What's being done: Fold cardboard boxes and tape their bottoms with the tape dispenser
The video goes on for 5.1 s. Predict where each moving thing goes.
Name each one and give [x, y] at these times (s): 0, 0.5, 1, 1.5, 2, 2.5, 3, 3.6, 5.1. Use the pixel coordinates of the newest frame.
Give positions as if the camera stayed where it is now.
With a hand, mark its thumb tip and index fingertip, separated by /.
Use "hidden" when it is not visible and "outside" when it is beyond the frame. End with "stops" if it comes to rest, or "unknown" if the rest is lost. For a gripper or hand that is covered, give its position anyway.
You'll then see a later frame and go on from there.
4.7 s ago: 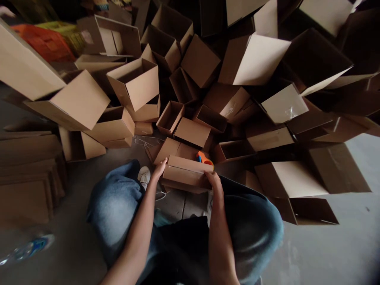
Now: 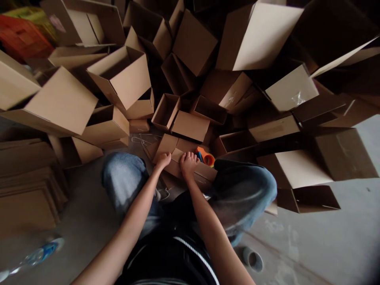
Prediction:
left hand: [169, 152]/[168, 159] [169, 152]/[168, 158] [168, 153]/[169, 158] [168, 152]/[170, 157] [168, 152]/[169, 155] [168, 152]/[170, 154] [168, 152]/[171, 155] [168, 152]/[171, 155] [174, 151]/[176, 150]

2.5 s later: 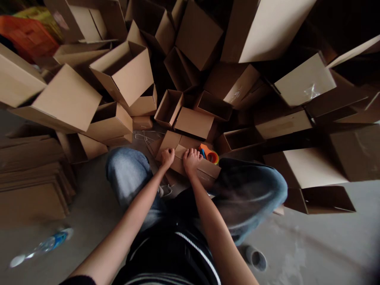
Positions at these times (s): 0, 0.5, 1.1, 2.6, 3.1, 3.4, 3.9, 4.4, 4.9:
blue and orange tape dispenser: [209, 154] [209, 154] [209, 154] hidden hidden [207, 146] [220, 136] [209, 173] [209, 176]
left hand: [170, 149]/[173, 151] [170, 149]/[173, 152] [171, 149]/[174, 152] [176, 148]/[178, 147] [176, 151]/[176, 149] [175, 152]/[176, 150] [175, 148]/[174, 146] [184, 162]/[187, 181] [194, 175]/[187, 184]

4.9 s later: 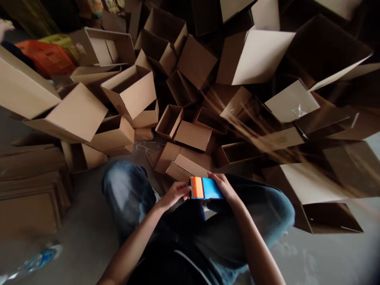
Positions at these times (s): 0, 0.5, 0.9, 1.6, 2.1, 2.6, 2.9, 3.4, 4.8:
blue and orange tape dispenser: [206, 188] [200, 186] [192, 185] [227, 180] [218, 179] [215, 179] [217, 179] [216, 180] [210, 180]
left hand: [191, 187]/[185, 196] [183, 176]/[177, 186] [171, 170]/[162, 180] [141, 148]/[130, 161] [167, 154]/[154, 160] [171, 158]/[156, 153] [173, 157]/[156, 151] [174, 161]/[155, 153] [174, 162]/[154, 151]
right hand: [206, 171]/[214, 183] [204, 176]/[206, 184] [195, 192]/[191, 182] [240, 165]/[235, 178] [227, 165]/[233, 181] [222, 165]/[226, 181] [224, 165]/[228, 181] [222, 167]/[222, 181] [215, 169]/[214, 176]

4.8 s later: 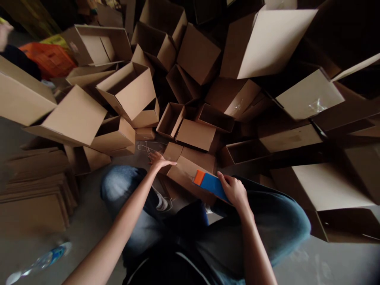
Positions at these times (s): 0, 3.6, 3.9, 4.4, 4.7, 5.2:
left hand: [175, 164]/[155, 152] [174, 159]/[178, 158] [176, 161]/[179, 158] [184, 163]/[183, 154] [190, 163]/[190, 152] [183, 159]/[187, 152]
right hand: [218, 173]/[217, 179] [220, 173]/[219, 181] [220, 174]/[220, 180] [213, 178]/[221, 183] [209, 179]/[219, 185] [214, 177]/[221, 184]

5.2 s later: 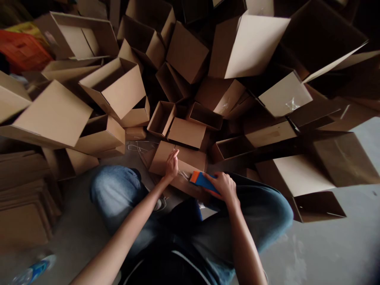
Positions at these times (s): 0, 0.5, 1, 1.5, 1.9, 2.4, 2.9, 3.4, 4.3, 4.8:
small brown cardboard box: [188, 179] [189, 178] [189, 180] [189, 179] [189, 178] [189, 180] [188, 180] [187, 181] [188, 178] [181, 175]
blue and orange tape dispenser: [206, 183] [209, 180] [206, 181] [207, 181] [209, 182] [207, 182] [205, 184] [204, 183] [202, 181] [193, 174]
left hand: [175, 157]/[179, 150] [178, 157]/[180, 152] [181, 159]/[180, 153] [182, 158]/[181, 152] [184, 159]/[181, 153] [184, 159]/[182, 153] [187, 162]/[187, 154] [193, 166]/[194, 159] [179, 185]/[192, 168] [169, 183]/[181, 161]
right hand: [206, 173]/[212, 179] [206, 173]/[215, 178] [205, 173]/[213, 178] [205, 174]/[213, 179] [207, 173]/[214, 178] [206, 173]/[214, 179] [204, 174]/[213, 181] [204, 176]/[212, 182] [203, 172]/[211, 177] [193, 168]/[199, 170]

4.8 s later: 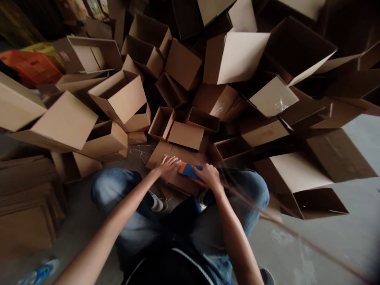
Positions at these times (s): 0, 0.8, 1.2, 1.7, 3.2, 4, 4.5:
blue and orange tape dispenser: [193, 173] [190, 176] [198, 183] [221, 192] [221, 188] stops
left hand: [171, 184]/[181, 162] [174, 165]/[178, 158] [176, 159]/[177, 155] [178, 159]/[179, 155] [188, 166]/[186, 161] [191, 166]/[190, 162] [195, 169]/[194, 165]
right hand: [193, 167]/[198, 169] [191, 173]/[197, 177] [198, 180]/[204, 188] [219, 184]/[223, 192] [221, 178]/[225, 188] stops

